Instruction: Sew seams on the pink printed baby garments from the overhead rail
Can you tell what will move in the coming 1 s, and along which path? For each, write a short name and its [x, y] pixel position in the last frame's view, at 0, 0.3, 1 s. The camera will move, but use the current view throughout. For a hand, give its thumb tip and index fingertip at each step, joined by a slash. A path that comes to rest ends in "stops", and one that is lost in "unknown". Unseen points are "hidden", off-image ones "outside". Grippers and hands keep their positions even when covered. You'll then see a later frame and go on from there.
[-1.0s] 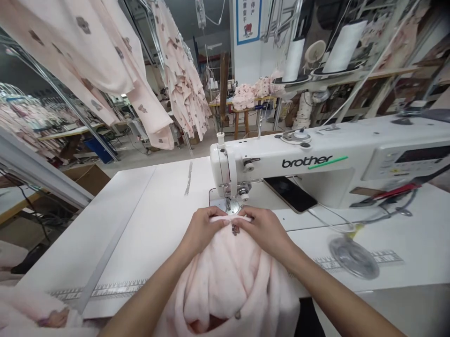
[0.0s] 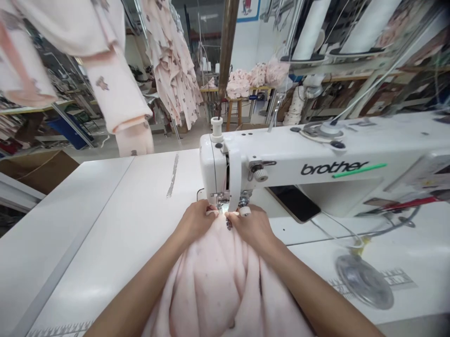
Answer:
pink printed baby garment: [221, 286] [224, 290] [223, 298]

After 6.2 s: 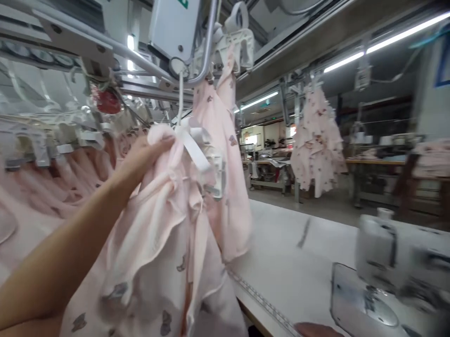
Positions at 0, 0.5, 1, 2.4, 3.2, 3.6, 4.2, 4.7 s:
pink printed baby garment: [162, 239] [297, 268] outside outside outside outside outside outside
left hand: [178, 143]/[177, 149] [397, 163]/[382, 111] [330, 307]/[325, 291] [329, 317]/[331, 287] [370, 297]/[370, 310] [366, 290]/[370, 298] [364, 289]/[370, 296] [362, 288]/[369, 296]

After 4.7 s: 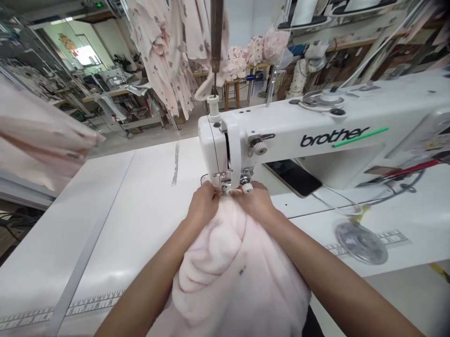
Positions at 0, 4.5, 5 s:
pink printed baby garment: [232, 271] outside outside

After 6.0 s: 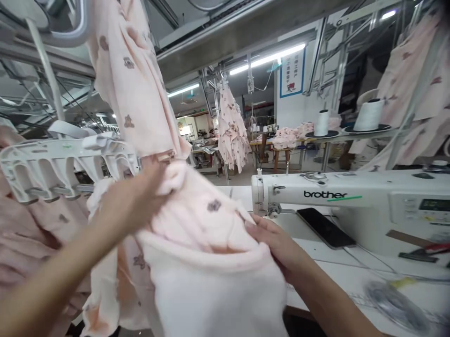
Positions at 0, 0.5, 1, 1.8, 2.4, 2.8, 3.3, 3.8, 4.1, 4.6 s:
pink printed baby garment: [207, 257] [231, 309] [235, 325] [235, 325] [248, 320] [249, 332] [250, 317] [248, 316] [249, 314] [261, 336]
left hand: [174, 196]/[168, 183] [255, 248]/[257, 253] [249, 258]/[252, 251] [250, 242]/[255, 235] [258, 226]/[258, 224] [259, 236]/[262, 231] [257, 240]/[261, 225] [260, 236]/[261, 226] [260, 229]/[261, 233] [258, 225]/[260, 228]
right hand: [240, 226]/[232, 222] [270, 249]/[266, 257] [254, 245]/[260, 253] [258, 243]/[252, 249] [267, 228]/[268, 236] [269, 231]/[271, 236] [260, 238]/[265, 247] [265, 237]/[256, 238] [265, 230]/[267, 236] [267, 228]/[271, 231]

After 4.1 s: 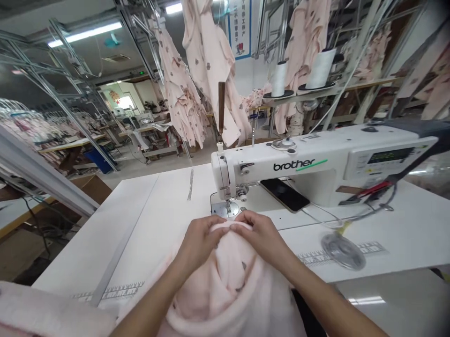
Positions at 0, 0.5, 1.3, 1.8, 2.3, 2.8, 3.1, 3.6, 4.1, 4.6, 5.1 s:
pink printed baby garment: [225, 286] [232, 270] [235, 269] [236, 272] [236, 279] [235, 278] [235, 284] [236, 288] [237, 276] [236, 263] [237, 263]
left hand: [227, 226]/[229, 228] [224, 212]/[227, 214] [224, 208]/[226, 209] [223, 207]/[226, 207] [223, 206]/[225, 205] [223, 205]/[226, 205] [222, 205]/[226, 204] [222, 204]/[225, 202] [222, 205]/[225, 203] [221, 205]/[225, 204] [222, 206]/[225, 207]
right hand: [233, 224]/[237, 230] [234, 211]/[238, 214] [236, 207]/[238, 209] [237, 205]/[238, 207] unknown

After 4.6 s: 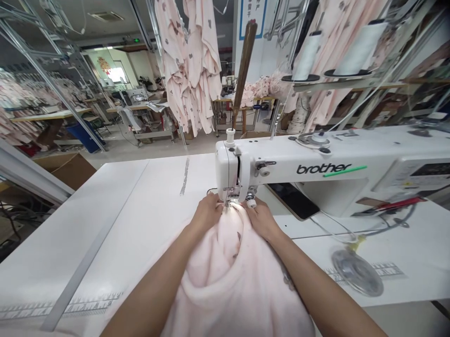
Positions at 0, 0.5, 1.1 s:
right hand: [245, 200]/[240, 205] [245, 201]/[240, 205] [236, 212]/[241, 212]

